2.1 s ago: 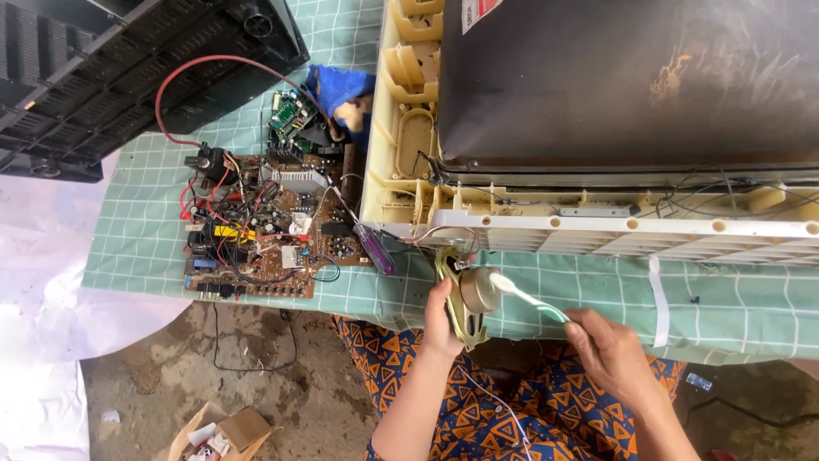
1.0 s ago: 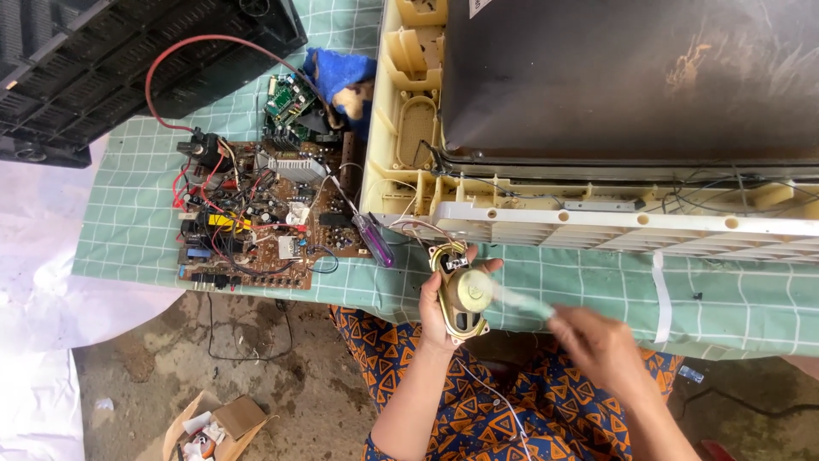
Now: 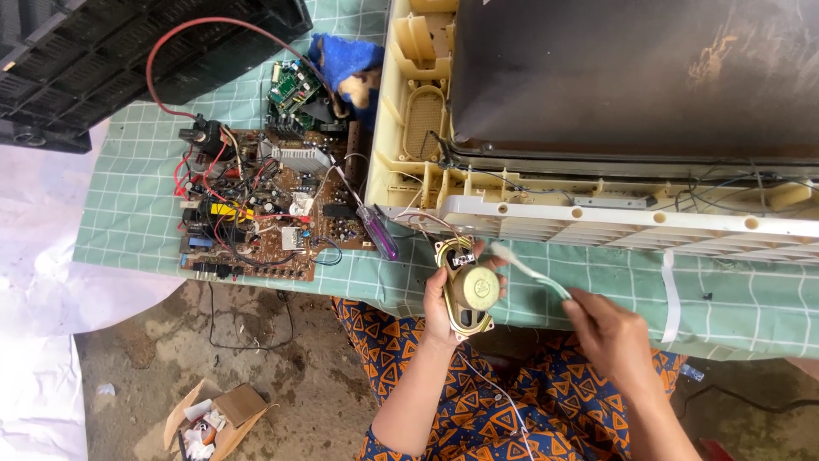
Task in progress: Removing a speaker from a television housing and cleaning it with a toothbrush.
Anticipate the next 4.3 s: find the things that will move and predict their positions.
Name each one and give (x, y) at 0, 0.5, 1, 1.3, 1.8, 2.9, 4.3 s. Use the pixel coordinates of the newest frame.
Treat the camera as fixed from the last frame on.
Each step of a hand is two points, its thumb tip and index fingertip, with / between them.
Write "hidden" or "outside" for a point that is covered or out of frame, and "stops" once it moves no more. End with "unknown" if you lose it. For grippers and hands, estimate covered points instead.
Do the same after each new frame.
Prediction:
small oval speaker: (468, 288) (464, 308) (458, 281) (430, 275) (417, 273) (434, 283) (452, 291)
green and white toothbrush: (541, 278) (554, 300) (524, 297) (495, 287) (482, 293) (504, 292) (517, 291)
left hand: (444, 270)/(484, 245) (432, 284)/(483, 253) (415, 259)/(461, 222) (384, 258)/(429, 222) (384, 251)/(423, 224) (406, 251)/(452, 237) (423, 263)/(473, 246)
right hand: (569, 307)/(566, 295) (577, 326)/(569, 313) (560, 320)/(551, 303) (533, 310)/(524, 295) (516, 307)/(508, 296) (535, 310)/(526, 304) (554, 304)/(544, 302)

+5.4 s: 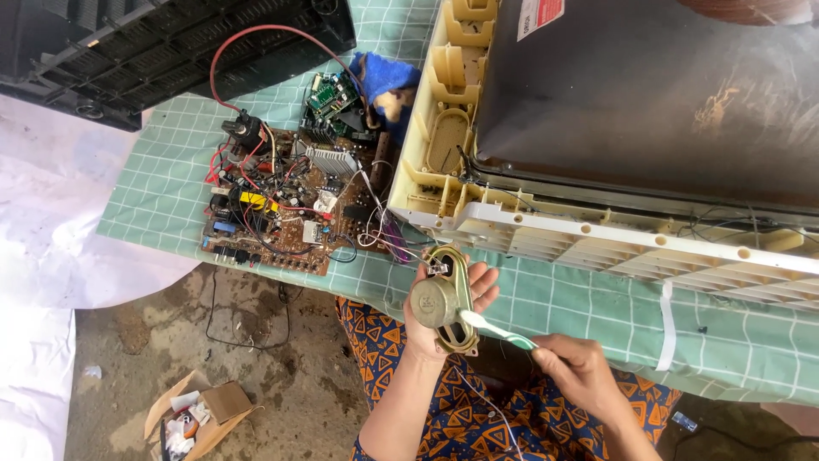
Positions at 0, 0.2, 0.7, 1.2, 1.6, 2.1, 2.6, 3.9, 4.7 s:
small oval speaker: (445, 300) (443, 299) (449, 292) (453, 290) (471, 298) (494, 320) (489, 322) (488, 304) (471, 286)
green and white toothbrush: (505, 334) (527, 319) (528, 314) (515, 332) (539, 319) (558, 327) (552, 327) (542, 325) (539, 317)
left hand: (421, 268)/(465, 258) (422, 267)/(464, 256) (418, 265)/(464, 251) (419, 268)/(460, 249) (435, 277)/(469, 254) (456, 295)/(497, 276) (454, 299)/(487, 276) (454, 280)/(493, 265) (441, 262)/(474, 245)
right hand: (538, 349)/(529, 348) (547, 344)/(538, 343) (556, 341)/(549, 338) (551, 347)/(545, 343) (567, 347)/(563, 337) (585, 359)/(580, 348) (580, 363)/(574, 350) (569, 359)/(564, 348) (564, 351)/(561, 341)

